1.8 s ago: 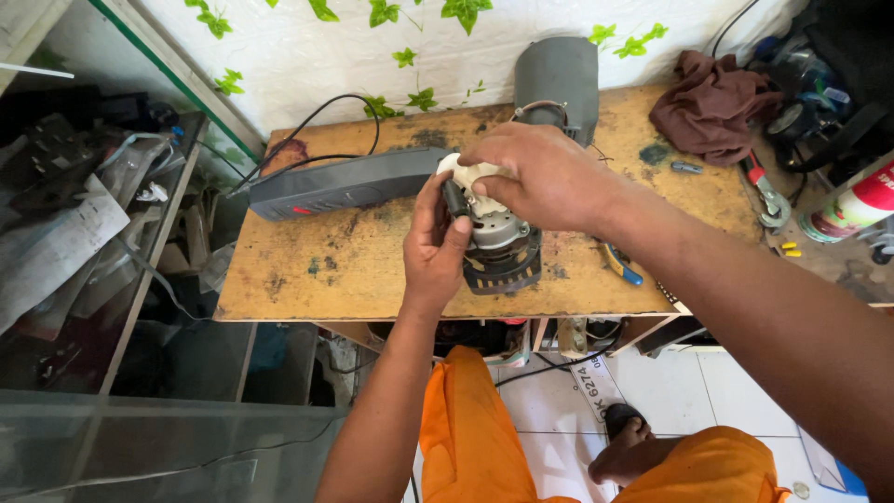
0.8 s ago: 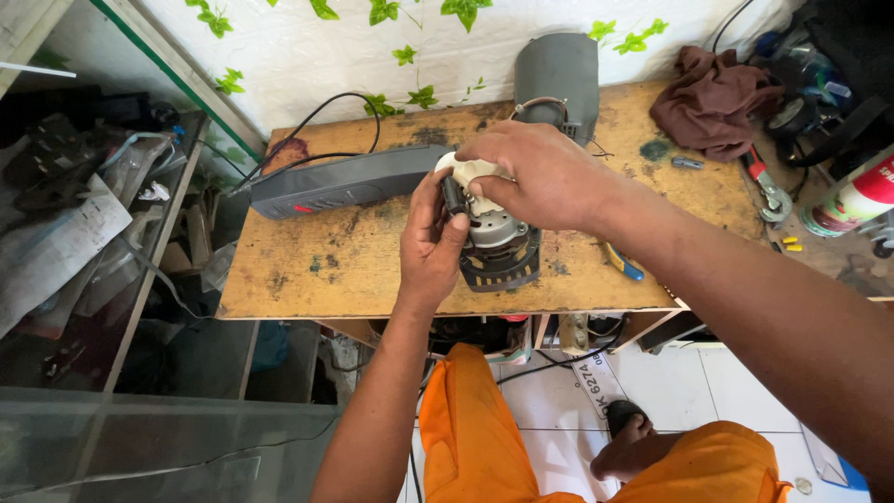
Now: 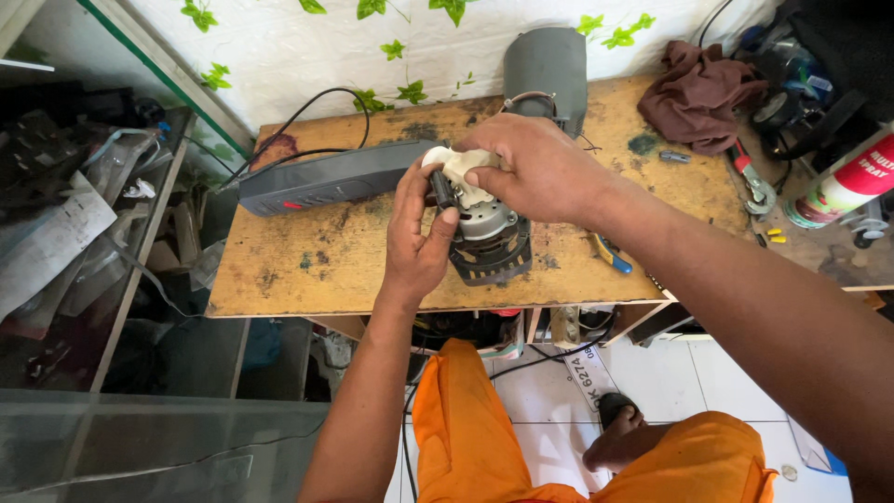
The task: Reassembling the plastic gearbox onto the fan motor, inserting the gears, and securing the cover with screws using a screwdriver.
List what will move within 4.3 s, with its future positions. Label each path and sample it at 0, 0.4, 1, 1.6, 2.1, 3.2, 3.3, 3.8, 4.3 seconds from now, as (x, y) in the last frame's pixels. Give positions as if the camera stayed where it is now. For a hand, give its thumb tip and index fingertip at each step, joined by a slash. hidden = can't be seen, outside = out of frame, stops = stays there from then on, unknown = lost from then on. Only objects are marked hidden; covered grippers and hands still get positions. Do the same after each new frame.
fan motor with white plastic gearbox: (483, 224) (486, 221) (478, 228) (472, 230) (474, 233) stops
screwdriver with American flag handle: (657, 282) (657, 282) (635, 248) (652, 156) (330, 138) (224, 161) (255, 145) (323, 108) (293, 118)
small black capacitor: (443, 191) (441, 196) (440, 204) (436, 205) (441, 207) stops
left hand: (452, 216)/(432, 171) (448, 222)/(437, 179) (450, 228)/(437, 180) (449, 234)/(436, 181) (454, 237)/(440, 186) (456, 241)/(444, 185) stops
right hand: (469, 180)/(457, 158) (541, 150)/(532, 126) (688, 269)/(620, 251) (664, 177)/(655, 136) (474, 45)/(483, 52) (375, 58)/(380, 58) (390, 50)/(391, 63) (437, 44)/(400, 44) (426, 34)/(418, 55)

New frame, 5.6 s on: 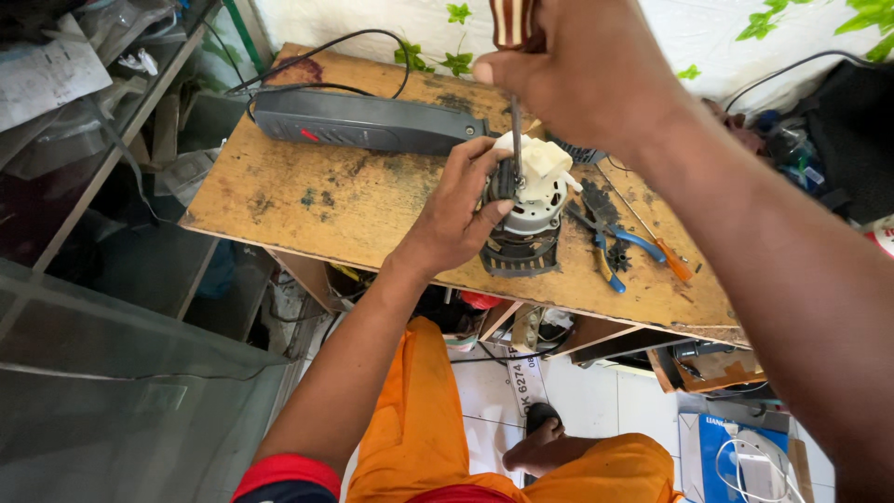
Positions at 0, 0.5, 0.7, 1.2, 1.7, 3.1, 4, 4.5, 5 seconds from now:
fan motor with white plastic gearbox: (529, 214) (515, 209) (512, 208) (518, 215) (523, 216) stops
screwdriver with American flag handle: (513, 28) (540, 24) (584, 52) (522, 90) (531, 90) (594, 46) (565, 44) (546, 46) (532, 39)
small black capacitor: (504, 179) (484, 175) (479, 174) (490, 177) (498, 182) (498, 186) (500, 184) (500, 185) (508, 191)
left hand: (508, 209)/(508, 160) (488, 204)/(486, 155) (484, 204)/(481, 154) (495, 206)/(491, 156) (503, 211)/(501, 160) (503, 216)/(507, 169) (504, 216)/(506, 167) (503, 216)/(507, 168) (505, 224)/(513, 175)
right hand: (482, 76)/(540, 70) (508, 61)/(512, 11) (587, 14)/(572, 17) (524, 139)/(529, 119) (527, 136)/(536, 117) (549, 83)/(581, 62) (525, 87)/(533, 16) (516, 94)/(535, 70) (507, 104)/(520, 83)

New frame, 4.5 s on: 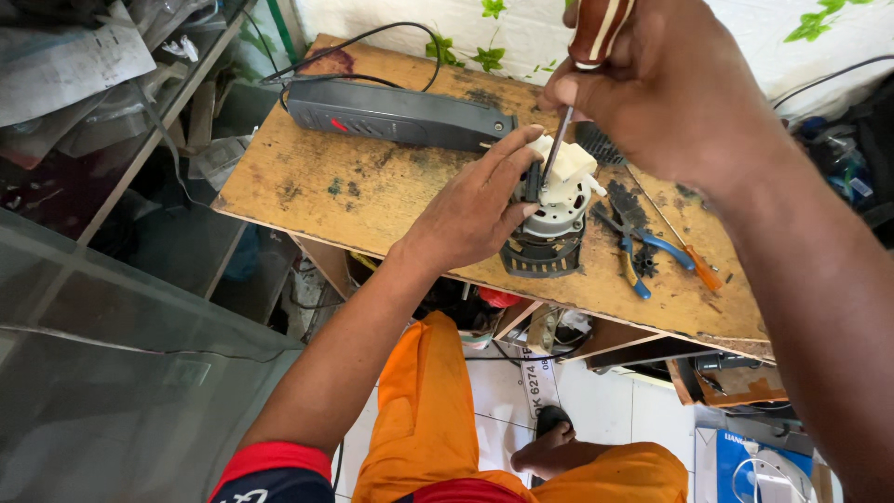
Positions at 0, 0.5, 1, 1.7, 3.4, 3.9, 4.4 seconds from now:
fan motor with white plastic gearbox: (553, 217) (556, 219) (550, 220) (552, 220) hidden hidden (578, 212)
screwdriver with American flag handle: (594, 39) (579, 32) (574, 43) hidden hidden hidden hidden
small black capacitor: (532, 182) (540, 188) (514, 195) hidden hidden hidden hidden
left hand: (533, 212)/(540, 164) (534, 221)/(547, 172) (530, 217)/(535, 148) (545, 190)/(557, 155) (352, 428)/(347, 418) (357, 460)/(357, 451) (376, 436)/(372, 432)
right hand: (559, 88)/(581, 63) (547, 98)/(563, 77) (533, 118)/(550, 108) (795, 101)/(761, 131) unknown

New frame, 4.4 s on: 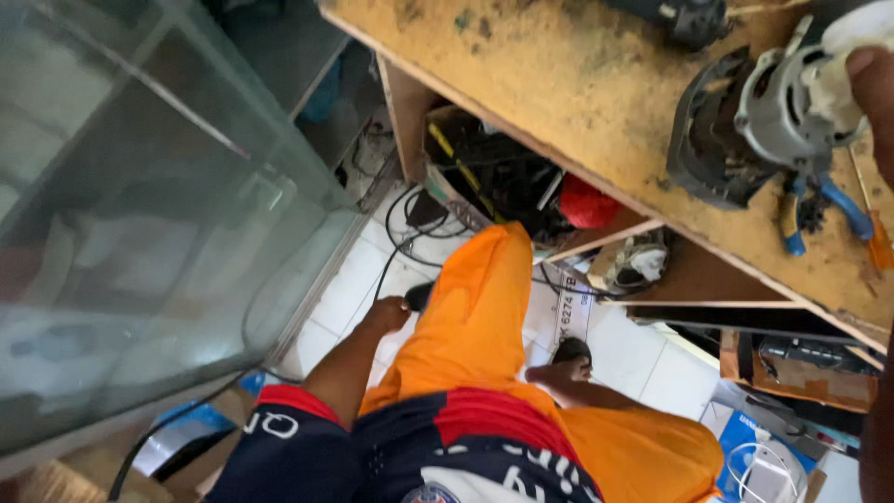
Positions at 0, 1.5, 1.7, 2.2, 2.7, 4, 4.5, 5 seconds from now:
fan motor with white plastic gearbox: (775, 119) (775, 115) (777, 115) (789, 110) (783, 115) hidden hidden (800, 120)
left hand: (418, 314)/(413, 310) (407, 334)/(400, 324) (408, 338)/(401, 329) (404, 344)/(399, 334) (407, 342)/(402, 333) (414, 356)/(408, 348) (410, 352)/(405, 336) (416, 351)/(412, 333)
right hand: (856, 42)/(846, 85) (867, 67)/outside (873, 70)/outside (888, 60)/outside (885, 68)/outside unknown

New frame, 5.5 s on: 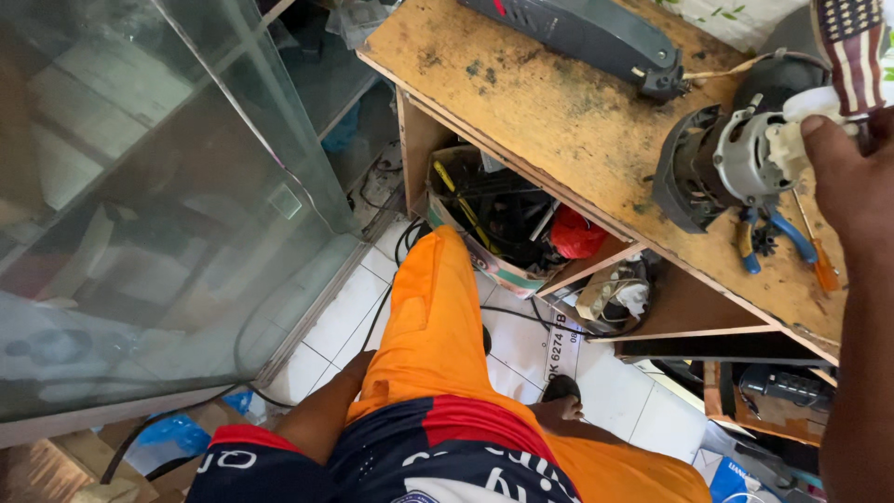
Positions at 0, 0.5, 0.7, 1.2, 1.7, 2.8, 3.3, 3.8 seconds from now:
fan motor with white plastic gearbox: (736, 161) (725, 165) (727, 168) (736, 163) (758, 167) (745, 165) stops
screwdriver with American flag handle: (856, 67) (824, 70) (822, 74) (839, 63) (872, 77) (864, 80) (845, 63) (834, 64)
small black capacitor: hidden hidden hidden hidden hidden (569, 215) (610, 154) (634, 165)
left hand: (401, 386)/(400, 369) (388, 346)/(391, 334) (375, 240)/(376, 240) (513, 268)/(507, 262) (511, 272)/(501, 268) (558, 204)/(566, 208) (600, 162)/(604, 148) (629, 177)/(644, 146)
right hand: (814, 125)/(835, 136) (792, 135)/(838, 131) (789, 136)/(836, 138) (801, 129)/(841, 126) (815, 141)/(846, 145) (819, 136)/(852, 139) (813, 128)/(842, 124) (802, 129)/(840, 138)

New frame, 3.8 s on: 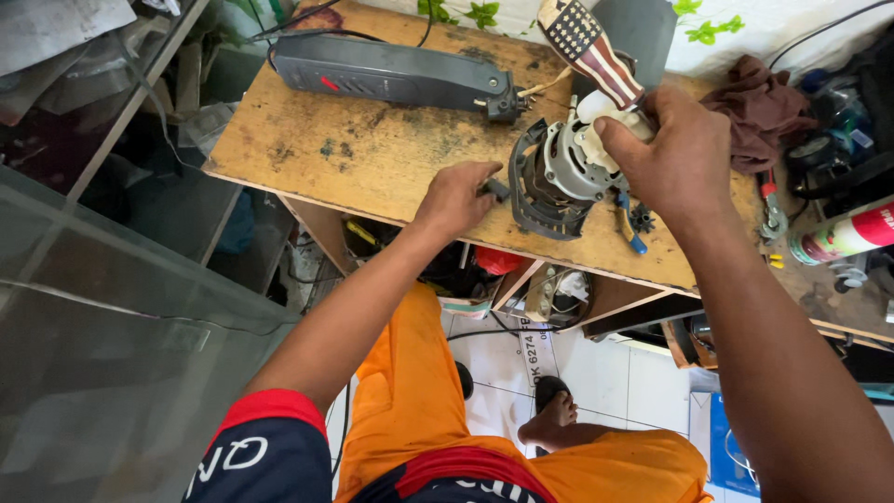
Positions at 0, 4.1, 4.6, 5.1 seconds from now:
screwdriver with American flag handle: (603, 67) hidden hidden (598, 86)
small black capacitor: (496, 189) (478, 209) stops
left hand: (495, 201)/(498, 168) (415, 209)/(432, 192) (413, 212)/(432, 196) (414, 220)/(434, 202)

